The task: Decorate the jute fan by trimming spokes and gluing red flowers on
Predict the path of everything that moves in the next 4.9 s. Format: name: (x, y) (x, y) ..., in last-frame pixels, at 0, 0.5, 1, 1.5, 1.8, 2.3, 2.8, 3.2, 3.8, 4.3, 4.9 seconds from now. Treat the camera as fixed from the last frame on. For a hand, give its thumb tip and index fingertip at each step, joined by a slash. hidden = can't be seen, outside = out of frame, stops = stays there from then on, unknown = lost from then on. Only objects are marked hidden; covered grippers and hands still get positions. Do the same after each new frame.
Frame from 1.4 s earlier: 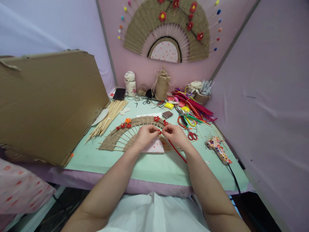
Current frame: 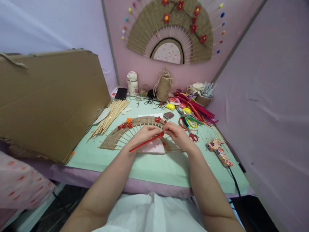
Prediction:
red pipe cleaner: (157, 137) (157, 136) (158, 133) (158, 135) (161, 131) (158, 134) (157, 136) (158, 134) (163, 132) (159, 137) (160, 136)

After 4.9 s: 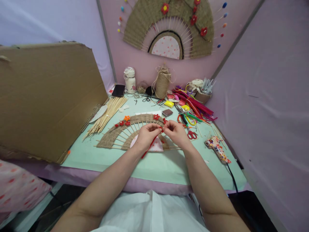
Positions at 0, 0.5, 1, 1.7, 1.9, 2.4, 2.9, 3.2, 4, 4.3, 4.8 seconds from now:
red pipe cleaner: (158, 134) (158, 132) (160, 131) (160, 136) (161, 135) (162, 133) (163, 128) (162, 129) (162, 125) (162, 131) (156, 134)
left hand: (162, 130)/(161, 128) (161, 128)/(159, 127) (161, 130)/(160, 129) (162, 130)/(162, 128) (159, 127)/(159, 126) (157, 125)/(159, 123) (159, 128)/(160, 126) (158, 130)/(161, 129) (161, 128)/(159, 125) (162, 130)/(159, 128) (163, 134)/(161, 130)
right hand: (163, 129)/(165, 130) (163, 125)/(163, 127) (163, 129)/(163, 130) (162, 128)/(163, 130) (164, 123)/(164, 128) (162, 131)/(162, 134) (165, 129)/(164, 131) (165, 129)/(166, 130) (162, 126)/(160, 125) (161, 126)/(161, 127) (162, 128)/(161, 129)

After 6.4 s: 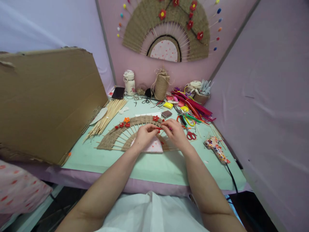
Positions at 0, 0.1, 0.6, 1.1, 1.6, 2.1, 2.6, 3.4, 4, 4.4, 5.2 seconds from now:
red pipe cleaner: (159, 130) (159, 129) (159, 129) (161, 129) (160, 127) (158, 121) (155, 123) (157, 126) stops
left hand: (158, 131)/(159, 130) (158, 130)/(159, 129) (157, 130)/(158, 128) (158, 128)/(158, 126) (159, 126)/(158, 125) (157, 122)/(156, 121) (157, 124)/(155, 122) (158, 128)/(159, 127) (158, 126)/(156, 125) stops
right hand: (163, 126)/(161, 128) (165, 124)/(162, 125) (162, 128)/(160, 131) (162, 126)/(161, 128) (163, 125)/(161, 126) (161, 122)/(160, 121) (160, 123)/(159, 123) (162, 128)/(162, 129) (162, 125)/(160, 126) (160, 128)/(157, 128) (159, 129)/(158, 129)

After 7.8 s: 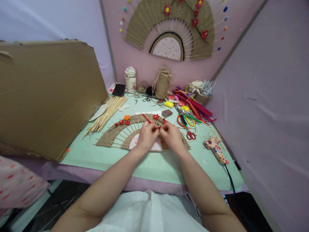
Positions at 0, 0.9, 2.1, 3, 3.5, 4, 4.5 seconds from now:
right hand: (161, 129)/(161, 131) (161, 126)/(161, 129) (160, 126)/(160, 129) (164, 122)/(161, 118) (163, 123)/(165, 119) (164, 120)/(164, 118) (161, 124)/(159, 127)

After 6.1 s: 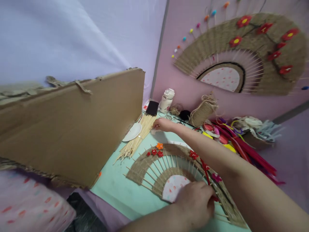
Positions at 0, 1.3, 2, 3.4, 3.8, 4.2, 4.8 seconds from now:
red pipe cleaner: (211, 188) hidden (167, 122) (169, 120) (169, 120) (169, 120) (167, 122)
bundle of white flower stamens: (154, 130) (183, 119) (182, 127) (181, 128) (181, 126) (181, 127) (182, 133)
left hand: (214, 203)/(216, 200) (179, 125)/(177, 124) (182, 125)/(185, 124) (183, 126)/(184, 127) (182, 124)/(183, 124) (182, 125)/(183, 125) (183, 125)/(185, 124)
right hand: (157, 129)/(155, 130) (184, 122)/(185, 123) (191, 121)/(188, 121) (194, 124)/(194, 126) (191, 123)/(191, 125) (192, 124)/(190, 126) (202, 124)/(201, 126)

